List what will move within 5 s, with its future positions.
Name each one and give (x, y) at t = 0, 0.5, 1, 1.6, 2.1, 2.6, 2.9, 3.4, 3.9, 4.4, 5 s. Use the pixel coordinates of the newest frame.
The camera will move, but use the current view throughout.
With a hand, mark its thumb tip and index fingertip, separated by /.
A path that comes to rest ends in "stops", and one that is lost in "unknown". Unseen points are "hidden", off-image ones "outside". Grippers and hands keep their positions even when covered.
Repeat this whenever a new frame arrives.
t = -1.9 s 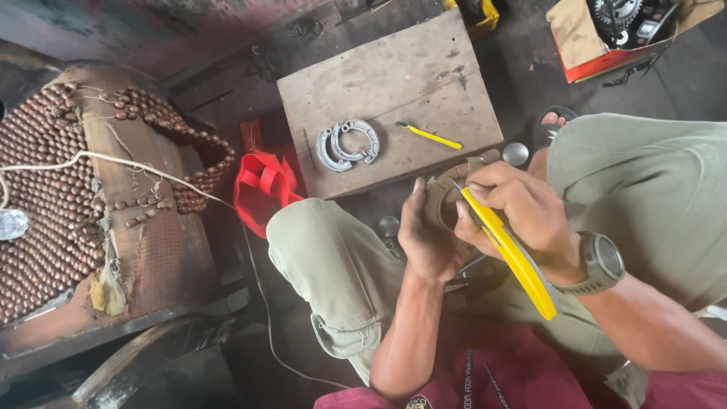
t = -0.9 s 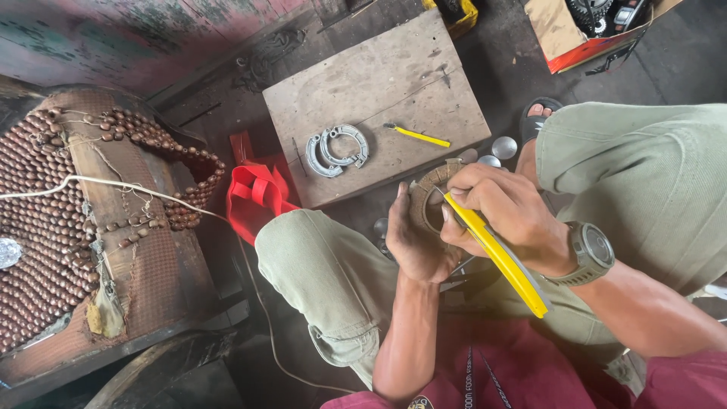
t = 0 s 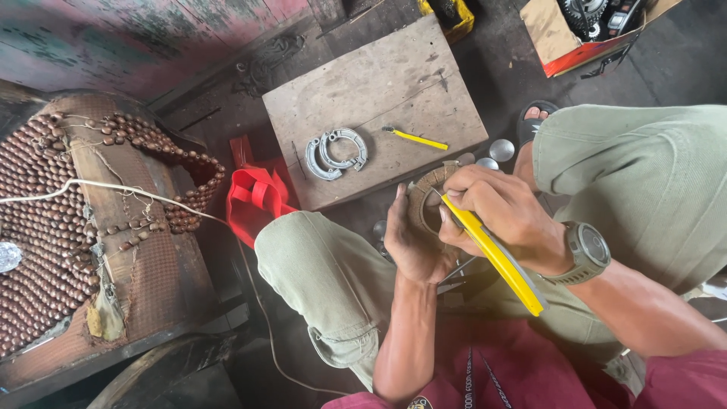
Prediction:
left hand: (409, 189)/(433, 166) (403, 195)/(434, 173) (396, 196)/(434, 176) (401, 197)/(442, 176) (400, 198)/(434, 182) (392, 195)/(430, 180) (396, 196)/(422, 174) (386, 202)/(424, 183) (398, 203)/(430, 187) (387, 202)/(427, 183) (400, 201)/(438, 181)

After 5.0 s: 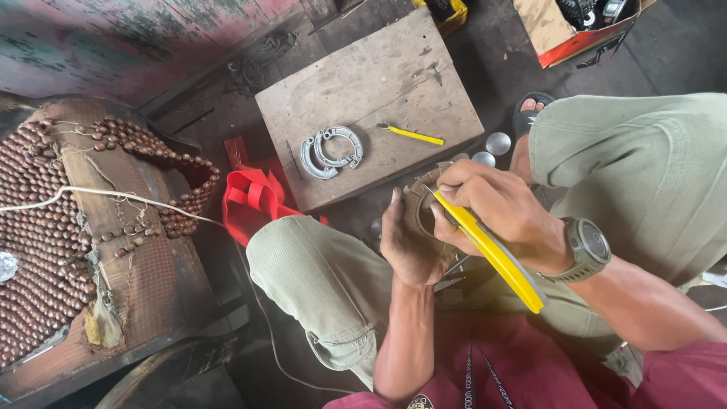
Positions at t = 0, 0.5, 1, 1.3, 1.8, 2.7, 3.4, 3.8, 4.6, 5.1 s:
yellow utility knife: (488, 249) (489, 247) (492, 254) (494, 254) (494, 254) (522, 227) (496, 245) (490, 246) stops
left hand: (396, 198)/(434, 177) (388, 200)/(429, 180) (381, 201)/(428, 179) (385, 203)/(426, 180) (384, 203)/(428, 182) (408, 199)/(452, 182) (385, 203)/(437, 186) (381, 200)/(434, 179) (382, 199)/(429, 180) (382, 197)/(430, 184)
right hand: (433, 204)/(445, 207) (433, 201)/(447, 204) (433, 210)/(448, 211) (434, 208)/(449, 212) (433, 216)/(447, 213) (452, 207)/(468, 181) (432, 211)/(443, 201) (429, 212)/(440, 203) (427, 206)/(443, 201) (428, 201)/(441, 199)

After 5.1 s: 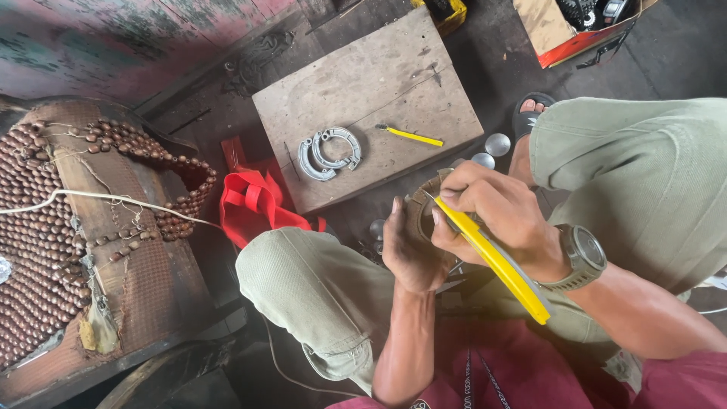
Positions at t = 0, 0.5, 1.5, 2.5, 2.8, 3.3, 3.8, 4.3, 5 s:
yellow utility knife: (492, 258) (491, 257) (537, 256) (491, 252) (489, 254) (488, 255) (487, 255) (485, 254) (500, 253)
left hand: (384, 205)/(433, 192) (381, 205)/(433, 197) (392, 206)/(461, 187) (393, 203)/(432, 183) (393, 203)/(433, 183) (395, 205)/(434, 182) (384, 208)/(428, 193) stops
right hand: (432, 211)/(445, 210) (431, 208)/(447, 210) (461, 216)/(487, 202) (437, 211)/(454, 208) (436, 212)/(449, 207) (437, 212)/(450, 203) (435, 211)/(443, 212) stops

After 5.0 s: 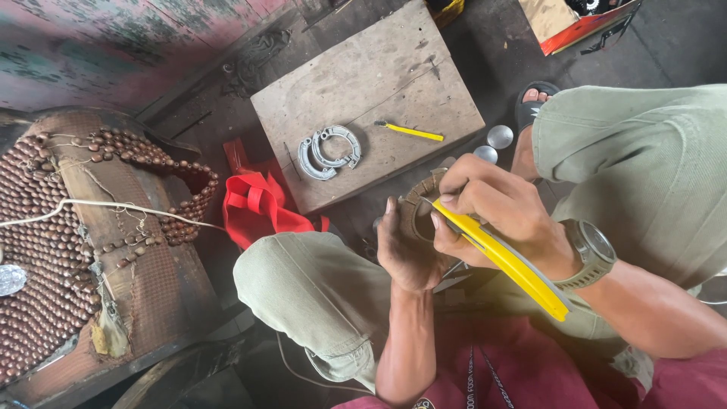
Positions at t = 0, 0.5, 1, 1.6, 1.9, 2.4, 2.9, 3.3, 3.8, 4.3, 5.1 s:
brown clutch friction ring: (435, 216) (435, 217) (436, 219) (433, 217) (442, 224) (426, 202) (418, 172) (402, 167) (387, 152) (383, 145) (376, 132)
yellow utility knife: (500, 257) (497, 255) (496, 253) (530, 237) (599, 235) (537, 233) (554, 165) (533, 126) (535, 68) (458, 124) (440, 107)
yellow toothbrush: (410, 131) (410, 131) (410, 131) (410, 131) (410, 131) (410, 131) (410, 131) (410, 131) (410, 131) (410, 131) (427, 137)
left hand: (381, 207)/(425, 195) (376, 207)/(422, 201) (375, 207)/(431, 200) (373, 202)/(421, 201) (388, 201)/(460, 170) (373, 195)/(430, 169) (355, 155)/(434, 130) (346, 115)/(429, 131) (345, 108)/(416, 109) (333, 118)/(397, 107) (328, 102)/(391, 106)
right hand: (431, 218)/(445, 215) (428, 214)/(448, 215) (427, 212)/(448, 213) (446, 204)/(471, 189) (516, 188)/(549, 164) (464, 191)/(495, 170) (486, 115)/(501, 78) (435, 98)/(438, 65) (436, 56)/(430, 19) (440, 104)/(437, 99) (422, 150)/(418, 131)

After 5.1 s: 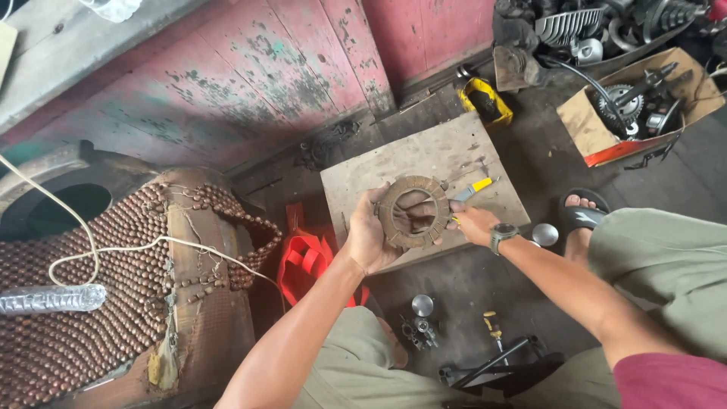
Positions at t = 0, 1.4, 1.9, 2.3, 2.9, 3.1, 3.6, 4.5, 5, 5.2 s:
brown clutch friction ring: (413, 211) (418, 225) (420, 231) (425, 236) (425, 237) (426, 240) (426, 240) (411, 242) (388, 236) (390, 239)
yellow toothbrush: (452, 219) (459, 197) (455, 202) (446, 210) (446, 215) (460, 179) (442, 208) (414, 181) (425, 213) (441, 217)
left hand: (378, 184)/(428, 193) (388, 192)/(448, 195) (398, 198)/(452, 211) (402, 200)/(455, 208) (404, 202)/(456, 213) (403, 205)/(457, 220) (402, 204)/(457, 217) (388, 209)/(443, 224) (353, 209)/(408, 208) (355, 209)/(415, 213)
right hand: (458, 234)/(456, 217) (475, 192)/(498, 180) (479, 190)/(494, 183) (475, 207)/(483, 202) (485, 205)/(488, 202) (502, 168)/(514, 165) (483, 200)/(494, 200) (491, 163)/(491, 152) (456, 225)/(449, 216) (454, 210)/(450, 199)

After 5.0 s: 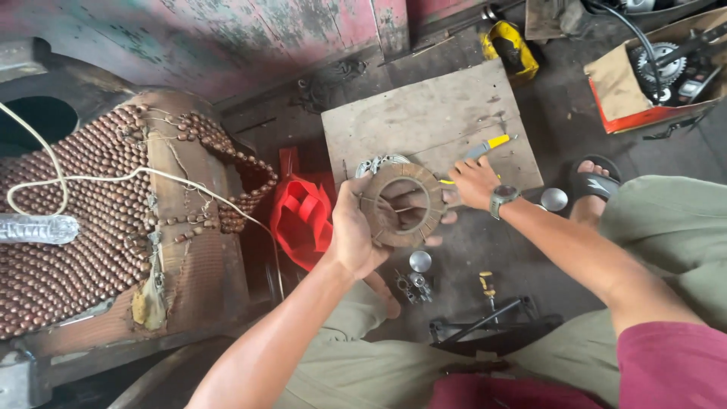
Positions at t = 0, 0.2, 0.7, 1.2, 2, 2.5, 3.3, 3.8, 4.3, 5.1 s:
brown clutch friction ring: (402, 204) (406, 210) (410, 216) (416, 231) (429, 237) (427, 238) stops
yellow utility knife: (485, 147) (485, 147) (487, 118) hidden (654, 276) (643, 277) (615, 289) (610, 286) stops
yellow toothbrush: (448, 182) (467, 189) (467, 189) (467, 189) hidden hidden hidden hidden hidden hidden
left hand: (365, 169)/(428, 173) (368, 170)/(437, 181) (376, 179)/(443, 191) (379, 195)/(450, 199) (393, 193)/(452, 203) (394, 190)/(451, 201) (395, 193)/(442, 205) (392, 196)/(443, 206) stops
right hand: (462, 187)/(456, 177) (462, 171)/(460, 158) (479, 133)/(490, 117) (547, 173)/(540, 138) (470, 209)/(489, 192) (462, 210)/(477, 189) (453, 215)/(468, 195) (452, 219)/(462, 202) stops

